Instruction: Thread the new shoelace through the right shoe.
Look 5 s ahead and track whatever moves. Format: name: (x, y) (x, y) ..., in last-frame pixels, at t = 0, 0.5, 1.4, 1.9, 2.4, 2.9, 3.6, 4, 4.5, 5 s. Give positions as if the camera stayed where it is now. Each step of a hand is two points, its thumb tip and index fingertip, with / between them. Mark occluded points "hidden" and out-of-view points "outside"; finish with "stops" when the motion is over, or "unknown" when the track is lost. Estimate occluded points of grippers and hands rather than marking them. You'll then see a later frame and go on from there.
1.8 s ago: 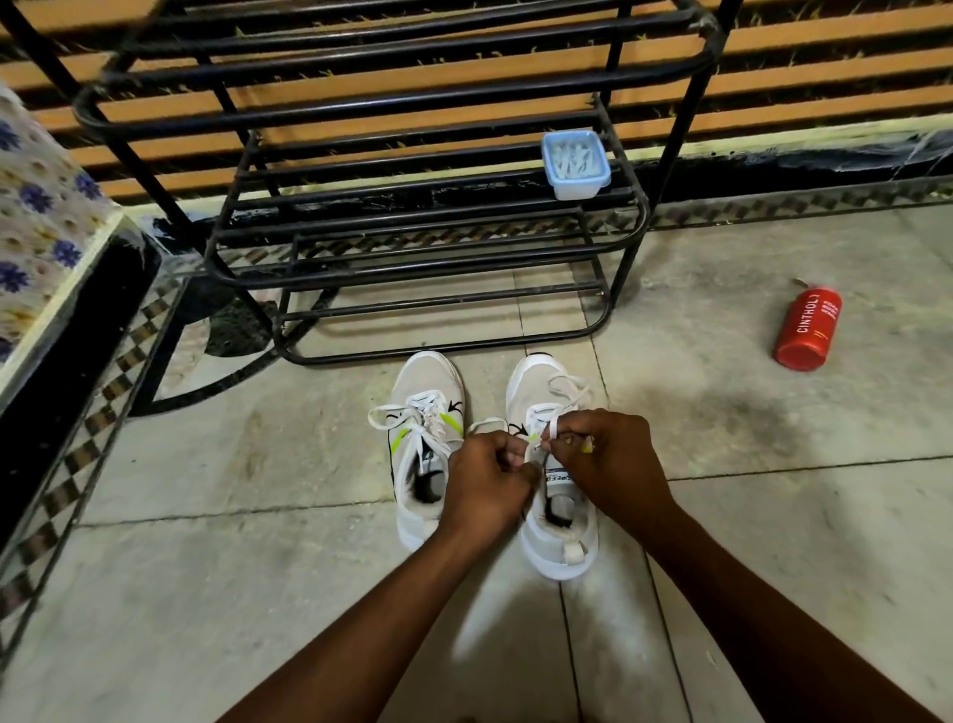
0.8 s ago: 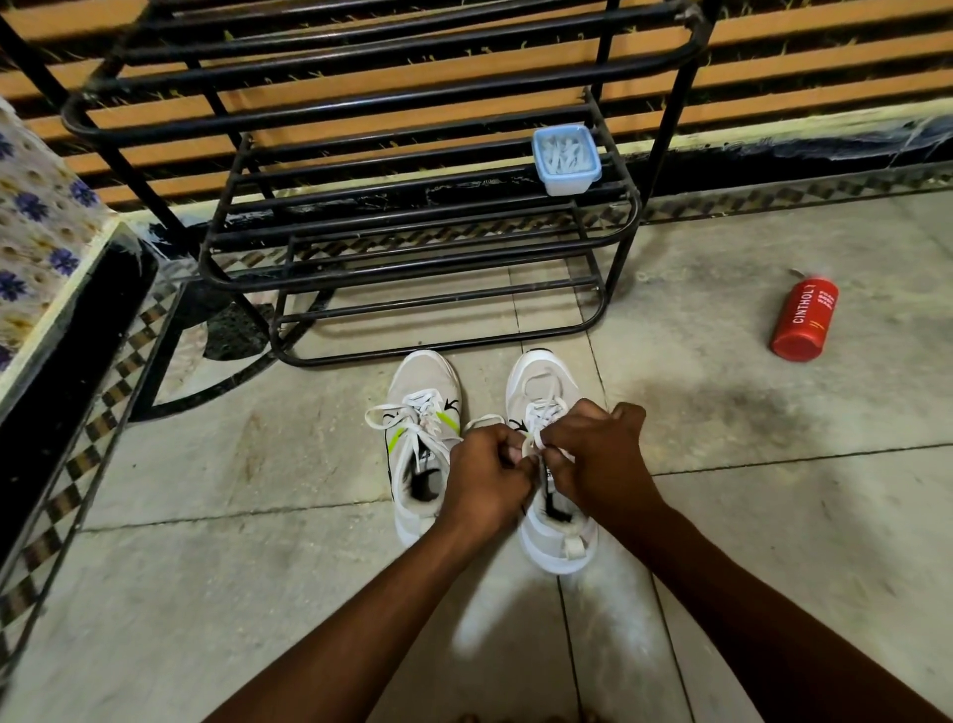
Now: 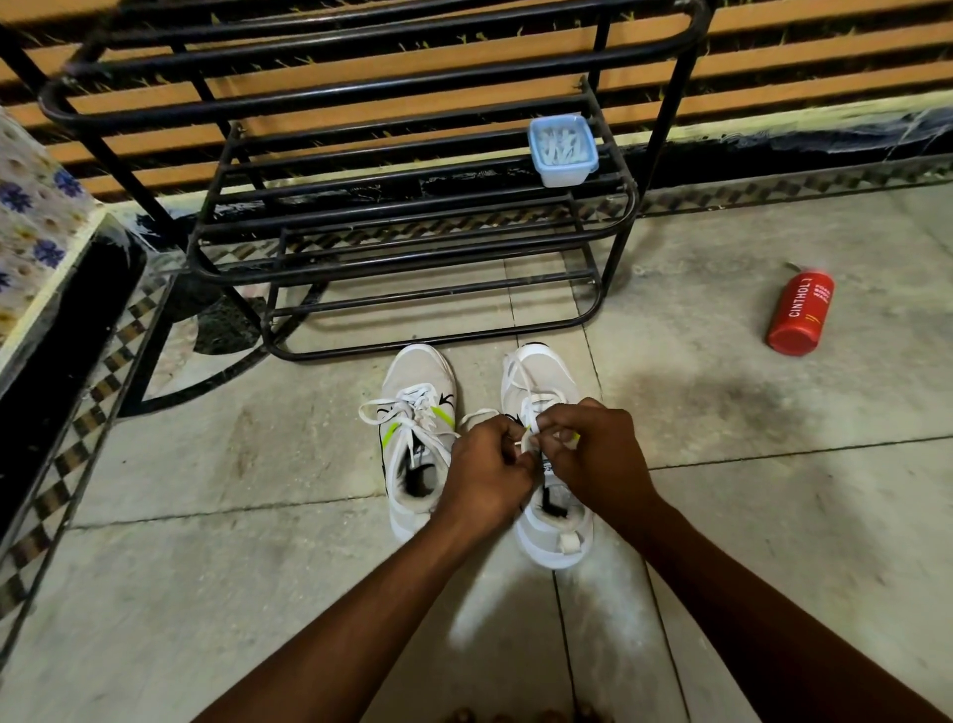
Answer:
white shoelace: (529, 416) (540, 419) (542, 421) (544, 423) (546, 420) (543, 422) (512, 381) (505, 386) (511, 402) (524, 386)
left hand: (535, 444)/(528, 445) (525, 432)/(528, 446) (514, 433)/(520, 429) (514, 379)/(516, 392) (535, 417)/(498, 422) (512, 433)/(507, 441) (496, 342)/(500, 347) (395, 369)/(400, 378) (430, 377)/(435, 356) (445, 370)/(458, 386)
right hand: (548, 439)/(538, 429) (559, 461)/(579, 448) (565, 455)/(566, 441) (565, 451)/(564, 446) (570, 456)/(566, 439) (568, 449)/(564, 441) (518, 391)/(515, 363) (568, 362)/(568, 364) (545, 371)/(545, 370) (590, 359)/(591, 369)

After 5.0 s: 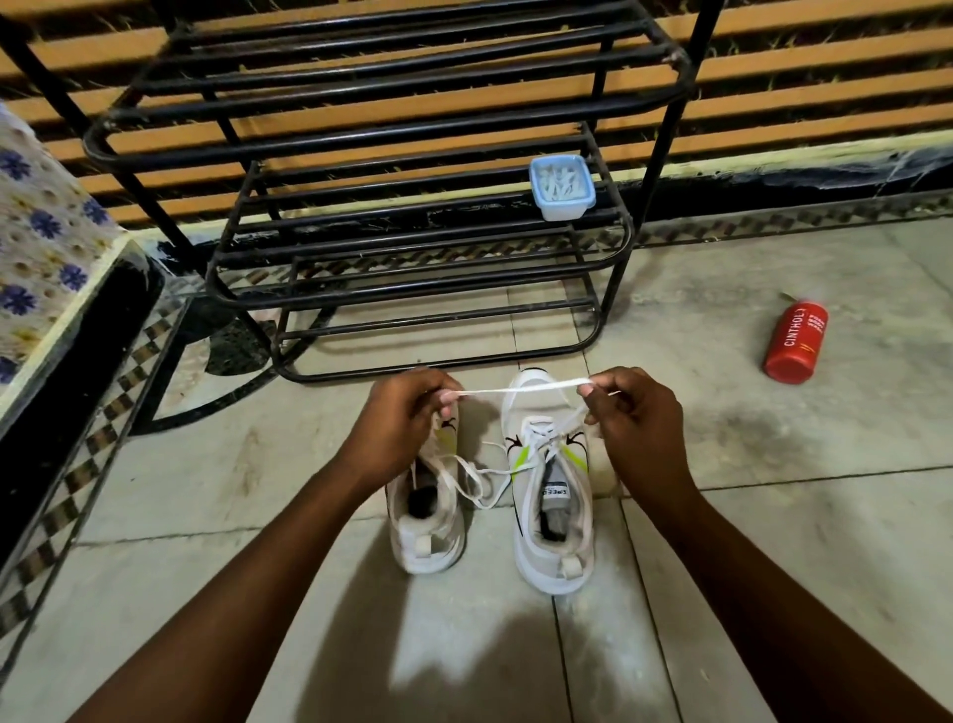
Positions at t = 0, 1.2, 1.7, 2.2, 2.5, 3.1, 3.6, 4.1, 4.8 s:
white shoelace: (524, 410) (557, 444) (565, 446) (561, 445) (564, 448) (563, 441) (562, 436) (561, 437) (552, 445)
left hand: (448, 394)/(460, 409) (547, 452)/(545, 453) (553, 455)/(551, 462) (558, 457)/(562, 464) (549, 460)/(559, 465) (562, 463)/(562, 456) (565, 472)/(550, 461) (571, 488)/(535, 462) (565, 487)/(530, 472)
right hand: (588, 385)/(589, 395) (567, 475)/(577, 468) (577, 473)/(579, 461) (573, 474)/(575, 462) (583, 468)/(571, 458) (576, 461)/(567, 455) (579, 467)/(569, 458) (591, 456)/(589, 457) (607, 432)/(599, 447)

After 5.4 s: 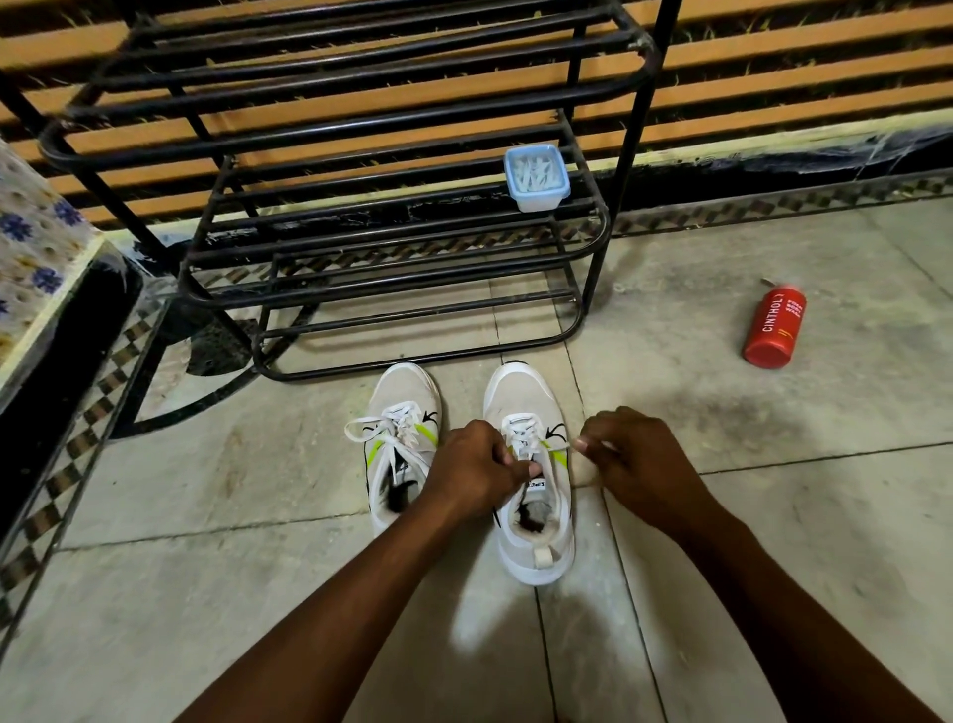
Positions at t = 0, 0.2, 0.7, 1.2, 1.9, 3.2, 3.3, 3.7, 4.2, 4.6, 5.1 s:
white shoelace: (532, 441) (531, 441) (524, 444) (518, 430) (551, 378) (534, 359) (534, 358) (533, 360) (534, 364) (539, 367) (539, 446)
white sneaker with neon green stripes: (530, 473) (530, 473) (529, 474) (530, 494) stops
left hand: (541, 465)/(505, 471) (539, 465)/(506, 473) (513, 436)/(489, 445) (502, 395)/(500, 403) (510, 282)/(511, 315) (514, 193)/(514, 184) (514, 189)/(514, 183) (518, 184)/(518, 178) (517, 185)/(521, 178) (514, 187)/(518, 183) (503, 384)/(510, 380)
right hand: (577, 434)/(587, 456) (569, 433)/(588, 459) (537, 494)/(563, 503) (542, 413)/(551, 446) (700, 203)/(587, 282) (550, 175)/(546, 169) (550, 174)/(546, 166) (546, 175)/(542, 167) (539, 180)/(540, 166) (561, 185)/(553, 175) (581, 345)/(577, 344)

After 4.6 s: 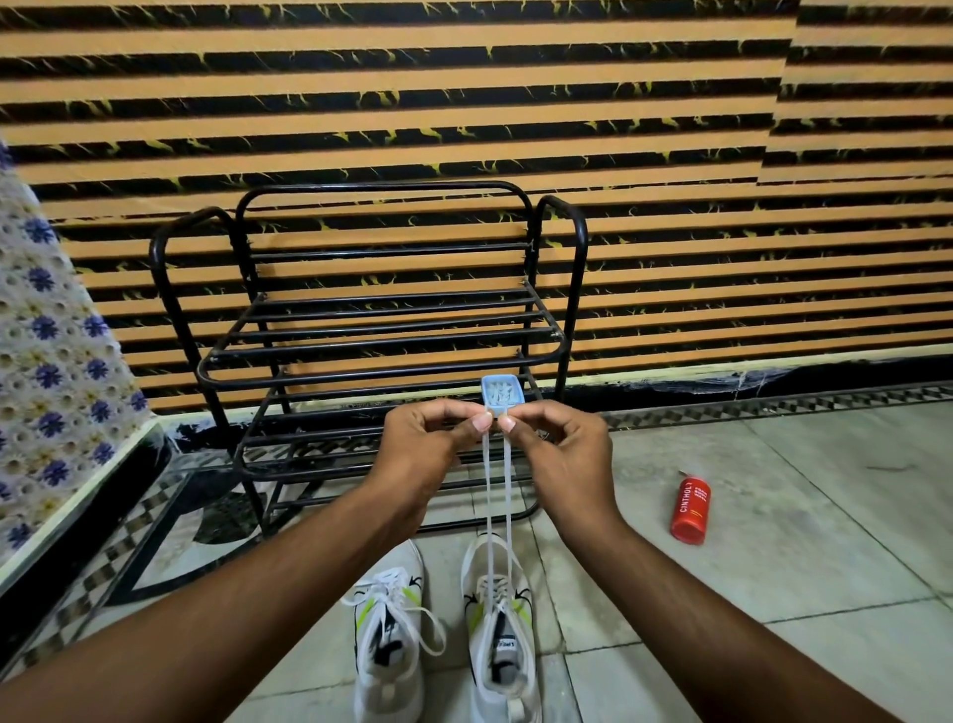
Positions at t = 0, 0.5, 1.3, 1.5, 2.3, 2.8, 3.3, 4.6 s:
white shoelace: (499, 514) (503, 587) (517, 630) (518, 626) (474, 611) (460, 607) (481, 595) (500, 579)
left hand: (485, 418)/(487, 415) (478, 539)/(483, 535) (498, 588)/(500, 601) (490, 607)/(503, 612) (458, 562)/(465, 560) (433, 578)/(442, 576) (463, 550)/(451, 561) (488, 566)/(488, 561)
right hand: (507, 419)/(503, 415) (530, 509)/(527, 508) (522, 615)/(530, 621) (504, 644)/(531, 626) (498, 618)/(498, 629) (479, 629)/(484, 624) (501, 603)/(499, 596) (506, 564)/(512, 569)

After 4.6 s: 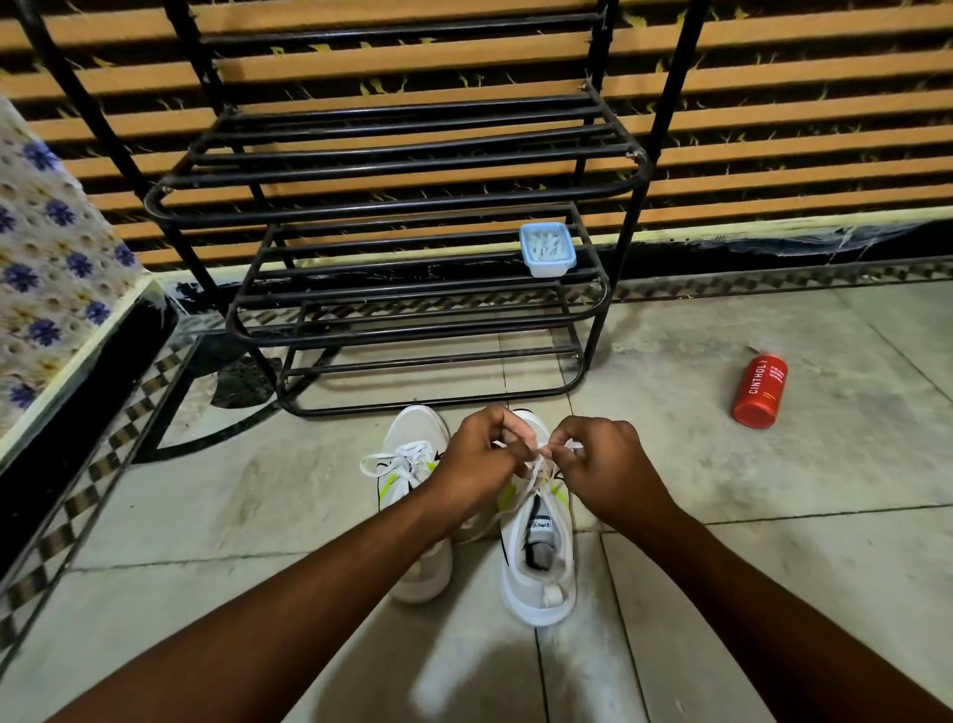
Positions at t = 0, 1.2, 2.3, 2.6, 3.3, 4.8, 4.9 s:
white shoelace: (539, 465) (529, 470) (532, 493) (529, 491) (529, 492) (544, 466) (544, 468)
left hand: (525, 450)/(526, 446) (499, 444)/(497, 439) (424, 495)/(432, 478) (428, 491)/(431, 478) (429, 491)/(432, 477) (554, 468)/(538, 424) (552, 467)/(534, 432)
right hand: (546, 448)/(554, 455) (561, 456)/(566, 467) (643, 514)/(651, 520) (646, 513)/(654, 520) (648, 510)/(658, 518) (552, 463)/(543, 458) (548, 468)/(541, 460)

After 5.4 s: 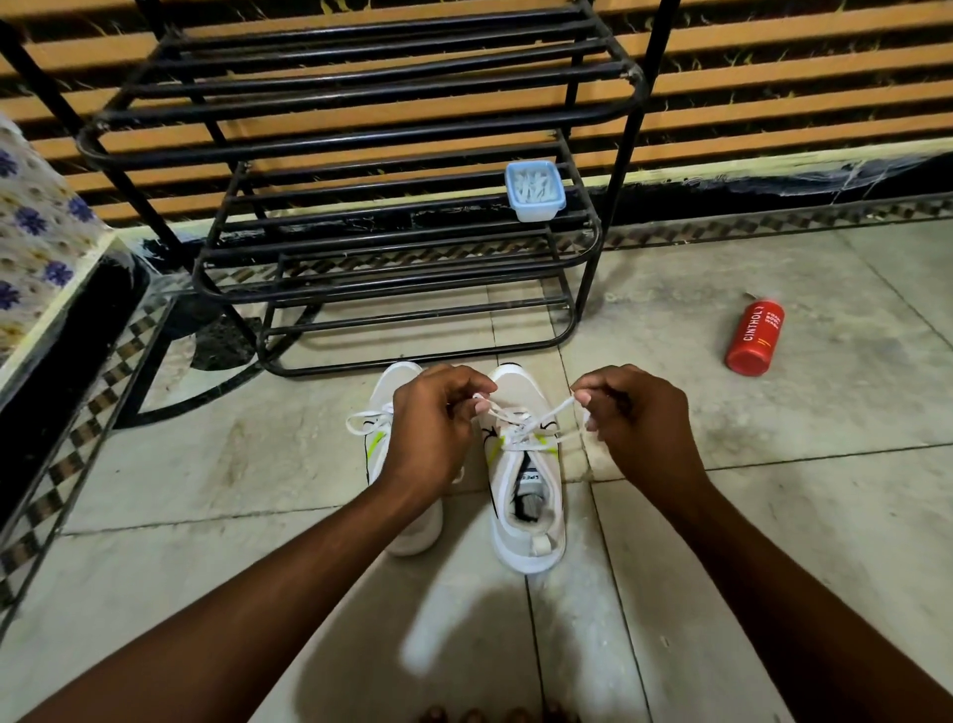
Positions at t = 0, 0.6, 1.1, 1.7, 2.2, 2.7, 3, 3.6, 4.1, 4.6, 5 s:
white shoelace: (526, 426) (518, 433) (523, 422) (515, 419) (517, 424) (528, 421) (534, 410) (526, 410) (520, 417) (517, 440) (516, 445)
left hand: (476, 404)/(492, 391) (499, 386)/(501, 392) (506, 388)/(507, 392) (449, 391)/(480, 388) (514, 377)/(512, 382) (529, 403)/(527, 404) (531, 421)/(527, 417) (523, 416)/(513, 407) (502, 415)/(510, 405) (430, 443)/(455, 437) (416, 436)/(432, 431)
right hand: (591, 392)/(579, 395) (530, 414)/(520, 420) (560, 398)/(556, 406) (563, 405)/(555, 412) (537, 415)/(528, 412) (550, 406)/(549, 402) (554, 405)/(532, 393) (542, 408)/(532, 396) (537, 412)/(529, 400) (608, 441)/(593, 435) (606, 457)/(593, 454)

